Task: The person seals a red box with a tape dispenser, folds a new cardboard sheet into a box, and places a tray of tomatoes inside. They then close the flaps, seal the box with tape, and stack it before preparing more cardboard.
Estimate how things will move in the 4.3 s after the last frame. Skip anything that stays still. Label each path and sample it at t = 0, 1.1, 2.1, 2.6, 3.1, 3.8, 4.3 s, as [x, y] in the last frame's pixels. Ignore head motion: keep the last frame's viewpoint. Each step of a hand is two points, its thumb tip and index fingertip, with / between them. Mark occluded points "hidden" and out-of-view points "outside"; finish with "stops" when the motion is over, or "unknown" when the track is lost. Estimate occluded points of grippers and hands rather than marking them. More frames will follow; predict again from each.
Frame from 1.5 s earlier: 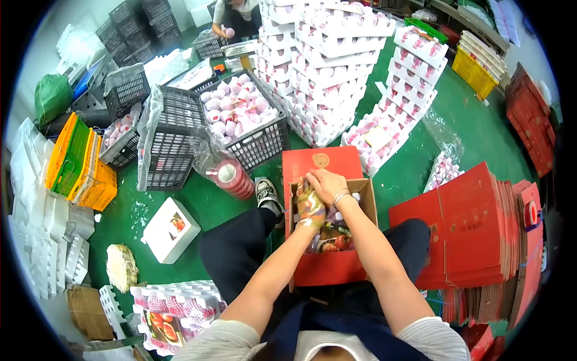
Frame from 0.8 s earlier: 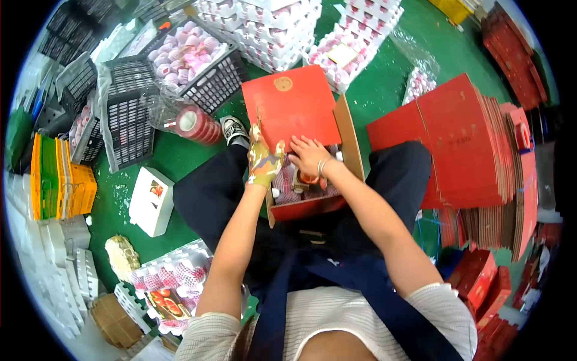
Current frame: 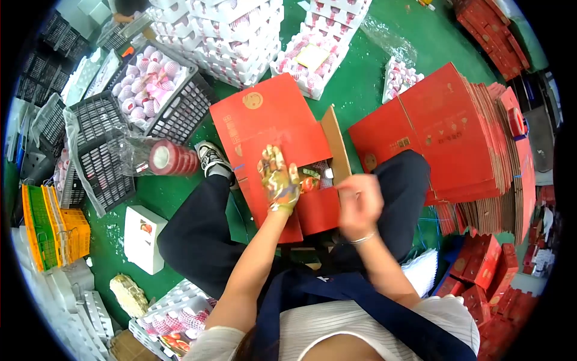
red cardboard box: [296, 185] [284, 175] [285, 161] [282, 163] [277, 158] [295, 170] [297, 170]
left hand: [292, 167]/[274, 148] [270, 191]/[261, 188] [266, 128]/[263, 119] [244, 158]/[228, 155] [238, 156]/[228, 154] [300, 166]/[281, 146] [281, 150]/[263, 134]
right hand: [348, 188]/[346, 184] [291, 150]/[312, 122] [281, 167]/[282, 145] [278, 152]/[307, 116] [275, 140]/[277, 101] [275, 152]/[277, 111] [530, 125]/[532, 138]

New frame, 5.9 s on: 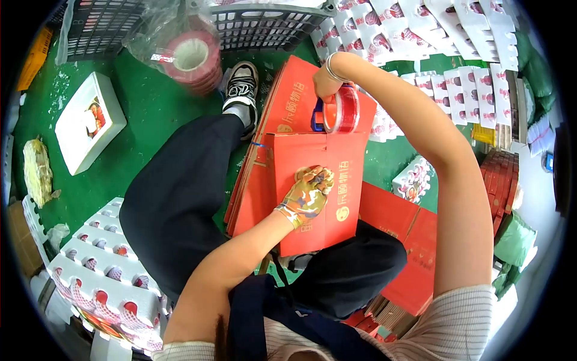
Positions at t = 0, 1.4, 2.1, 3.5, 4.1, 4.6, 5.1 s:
red cardboard box: [320, 190] [319, 187] [316, 189] [316, 194] [321, 198] [317, 176] [329, 190]
blue tape dispenser with red tape roll: [336, 112] [337, 105] [340, 169] [324, 259] [311, 251] [317, 239] [367, 185]
left hand: [310, 173]/[317, 174] [315, 178]/[325, 175] [324, 189]/[324, 184] [326, 201]/[343, 188] [319, 250]/[336, 242] [316, 244]/[331, 233] [279, 189]/[283, 191]
right hand: [332, 99]/[335, 100] [331, 96]/[337, 97] [348, 182]/[350, 154] [330, 285]/[342, 265] [318, 270]/[325, 255] [332, 257]/[334, 252] [373, 203]/[371, 197]

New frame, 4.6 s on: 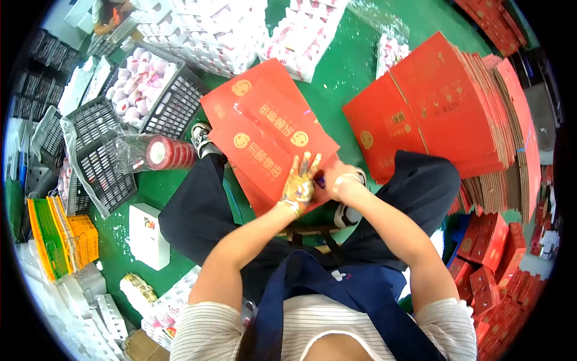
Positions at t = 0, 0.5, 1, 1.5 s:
red cardboard box: [273, 140] [269, 140] [296, 162] [260, 145]
blue tape dispenser with red tape roll: [323, 181] [319, 107] [344, 181] [332, 183]
left hand: [314, 184]/[318, 166] [236, 169]/[239, 168] [257, 168]/[256, 157] [254, 174]/[233, 126]
right hand: [334, 183]/[338, 178] [327, 113]/[324, 112] [341, 192]/[341, 182] [332, 193]/[331, 180]

